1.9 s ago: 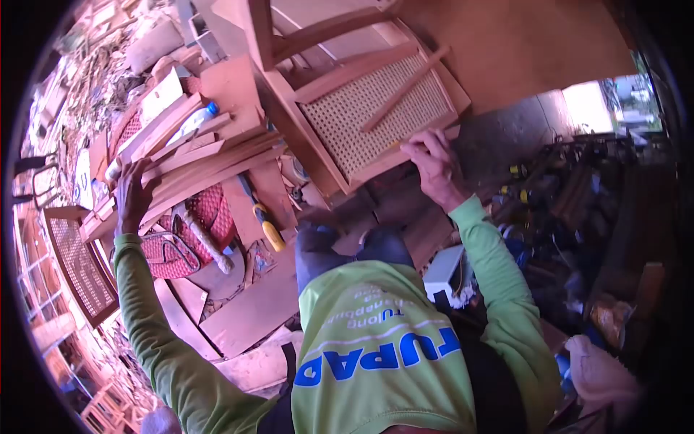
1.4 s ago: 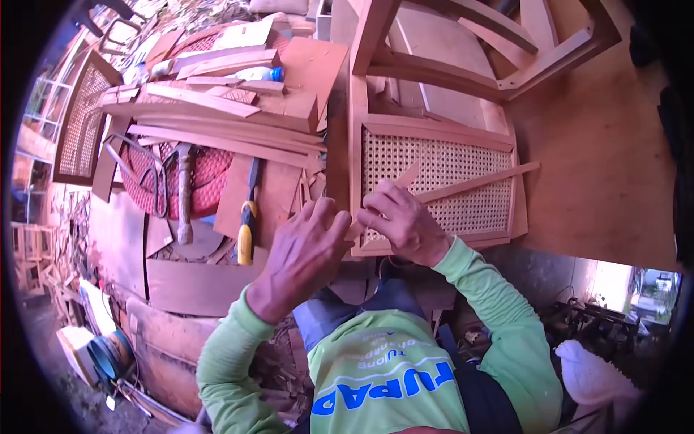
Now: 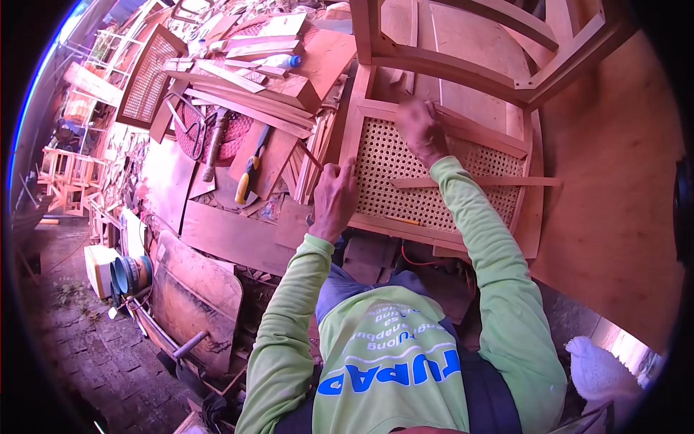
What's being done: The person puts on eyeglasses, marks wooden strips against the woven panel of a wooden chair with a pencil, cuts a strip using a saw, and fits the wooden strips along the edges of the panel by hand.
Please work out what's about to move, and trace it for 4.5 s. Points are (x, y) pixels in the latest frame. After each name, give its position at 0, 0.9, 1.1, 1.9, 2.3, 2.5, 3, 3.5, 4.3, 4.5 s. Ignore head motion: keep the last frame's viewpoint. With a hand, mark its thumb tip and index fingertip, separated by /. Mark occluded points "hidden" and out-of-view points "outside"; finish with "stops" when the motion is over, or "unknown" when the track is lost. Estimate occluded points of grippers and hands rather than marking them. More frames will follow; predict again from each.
yellow pencil: (404, 220) (404, 220) (404, 220) (403, 216) (399, 214) (391, 214) hidden hidden (403, 214) (403, 214)
left hand: (351, 176)/(351, 155) (352, 178)/(352, 153) (352, 178)/(353, 153) (336, 199)/(348, 157) (183, 246)/(168, 199) (189, 253)/(176, 208) (190, 253)/(184, 219) (186, 255)/(185, 231) (213, 288)/(225, 279) (318, 253)/(324, 255)
right hand: (404, 121)/(403, 121) (364, 223)/(361, 215) (364, 224)/(361, 216) (360, 226)/(359, 214) (385, 209)/(386, 206) (374, 209)/(372, 205) (350, 204)/(349, 194) (348, 207)/(350, 196) (352, 189)/(344, 181) (349, 189)/(344, 183)

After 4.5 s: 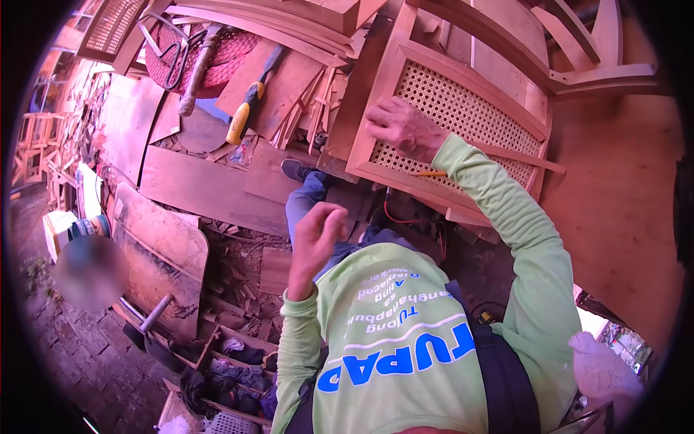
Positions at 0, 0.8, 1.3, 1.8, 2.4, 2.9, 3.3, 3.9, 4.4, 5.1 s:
short mitered wooden strip: (378, 109) (382, 108) (388, 108) (385, 105) (347, 149) (351, 209) (341, 195) (384, 102) stops
left hand: (339, 213)/(345, 215) (383, 214)/(386, 199) (352, 136)/(348, 124) (392, 104)/(380, 94) (332, 157)/(325, 130) (342, 218)/(335, 197) (337, 194)/(331, 179) (375, 107)/(379, 88) (391, 100)/(395, 79) (396, 97)/(397, 82)
right hand: (382, 137)/(377, 129) (380, 142)/(375, 132) (463, 68)/(475, 48) (455, 87)/(460, 65) (459, 85)/(463, 68) (469, 80)/(472, 61) (479, 99)/(485, 78) (460, 87)/(466, 74) stops

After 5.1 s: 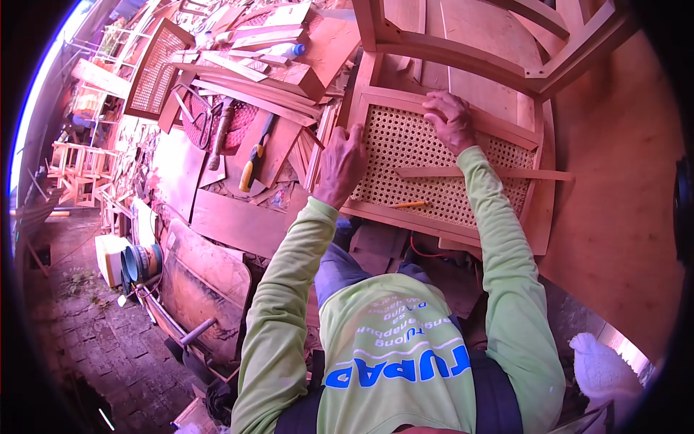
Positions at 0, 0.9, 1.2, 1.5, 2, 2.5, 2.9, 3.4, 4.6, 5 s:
short mitered wooden strip: (233, 66) (233, 66) (233, 66) (233, 66) (233, 66) (233, 66) (233, 66) (233, 66) (227, 70) (250, 110)
long curved wooden strip: (486, 173) (486, 173) (486, 173) (486, 173) (486, 173) (486, 173) (460, 145) (463, 150) (462, 143) (462, 143)
left hand: (361, 141)/(359, 127) (354, 167)/(352, 133) (347, 173)/(334, 138) (347, 168)/(331, 136) (375, 206)/(374, 183) (276, 211)/(265, 197) (219, 113)/(222, 114) (188, 77)/(193, 81) (237, 69)/(240, 78) (275, 135)/(279, 139)
right hand: (425, 116)/(427, 106) (425, 113)/(425, 104) (425, 114)/(425, 103) (443, 115)/(447, 99) (504, 175)/(503, 159) (503, 172)/(498, 157) (478, 151)/(475, 128) (502, 153)/(510, 136) (511, 177)/(514, 161) (509, 177)/(510, 164)

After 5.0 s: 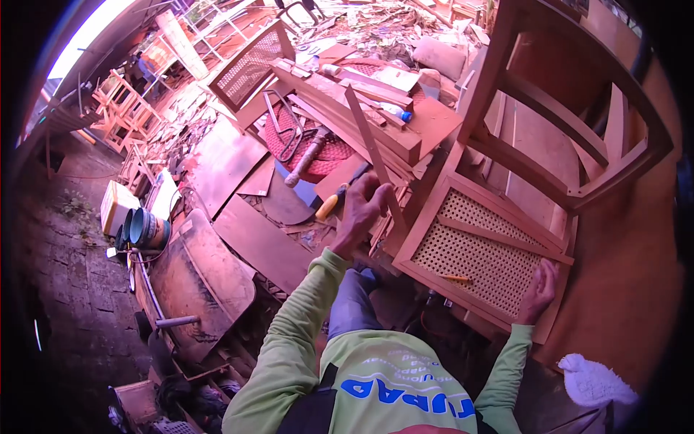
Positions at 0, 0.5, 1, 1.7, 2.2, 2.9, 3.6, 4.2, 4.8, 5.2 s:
short mitered wooden strip: (374, 154) (478, 255) (496, 318) (491, 326) (494, 322) (483, 322) (470, 319) (522, 309) (524, 312) (525, 316)
left hand: (389, 185)/(388, 189) (464, 297)/(463, 291) (473, 275)/(470, 282) (445, 272)/(451, 276) (452, 295)/(461, 285) (436, 297)/(443, 288) (442, 289)/(450, 289) (477, 329)/(482, 332) (478, 340)/(476, 333) (477, 344)/(481, 345)
right hand: (540, 270)/(543, 260) (480, 277)/(488, 252) (495, 324)/(498, 301) (500, 338)/(503, 323) (504, 336)/(508, 321) (494, 334)/(491, 321) (485, 338)/(481, 326) (519, 316)/(524, 305) (521, 316)/(526, 310) (528, 322)/(526, 312)

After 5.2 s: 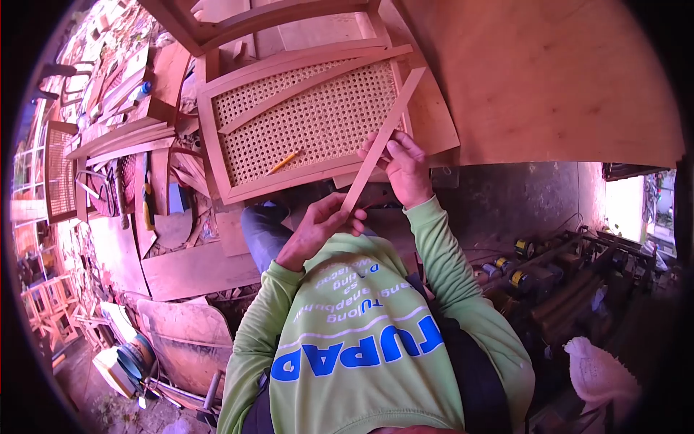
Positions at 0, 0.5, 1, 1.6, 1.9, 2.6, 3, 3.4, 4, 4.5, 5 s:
short mitered wooden strip: (383, 138) (380, 137) (397, 146) (387, 170) (404, 163) (422, 158) (416, 149) (410, 152) (412, 124) (399, 105) (397, 102)
long curved wooden strip: (312, 81) (312, 81) (312, 81) (312, 81) (312, 81) (312, 81) (312, 81) (312, 81) (314, 82) (302, 61) (305, 64)
left hand: (349, 209)/(360, 205) (359, 217)/(365, 208) (367, 207)/(371, 191) (351, 137)/(355, 131) (362, 166)/(365, 162) (393, 214)/(397, 214) (397, 222)/(398, 222) (390, 225)/(389, 224) (316, 90)/(315, 69) (296, 65)/(300, 53) (301, 67)/(302, 54)
right hand: (390, 142)/(380, 134) (386, 133)/(373, 129) (400, 155)/(388, 161) (393, 177)/(380, 179) (411, 163)/(397, 159) (428, 151)/(419, 142) (424, 150)/(412, 142) (414, 151)/(406, 141) (408, 162)/(421, 139) (400, 135)/(406, 107) (398, 133)/(404, 106)

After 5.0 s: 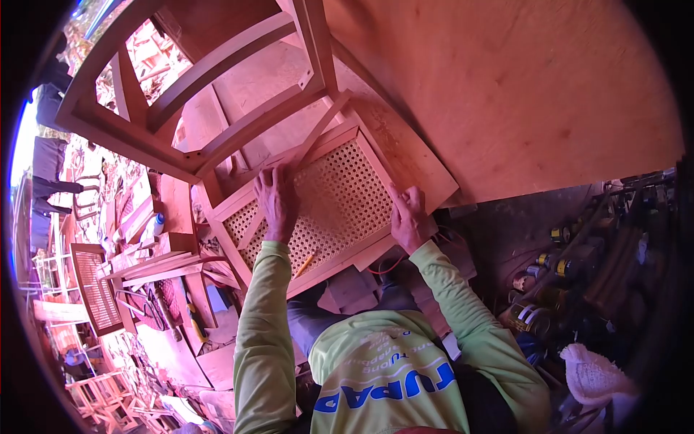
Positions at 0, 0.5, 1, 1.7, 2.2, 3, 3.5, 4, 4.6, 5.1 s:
short mitered wooden strip: (385, 179) (385, 175) (385, 172) (384, 172) (382, 168) (384, 169) (392, 191) (389, 188) stops
left hand: (289, 177)/(285, 165) (291, 178)/(286, 163) (291, 178)/(288, 162) (342, 164)/(336, 147) (331, 147)/(325, 135) (389, 168)/(383, 181) (386, 165)/(383, 180) (395, 212)/(385, 195) (390, 243)/(389, 224) (314, 260)/(311, 253)
right hand: (396, 206)/(392, 182) (396, 202)/(391, 179) (396, 202)/(392, 177) (398, 202)/(391, 176) (395, 201)/(389, 175) (395, 196)/(392, 169) (429, 228)/(432, 226) (415, 228)/(412, 232) stops

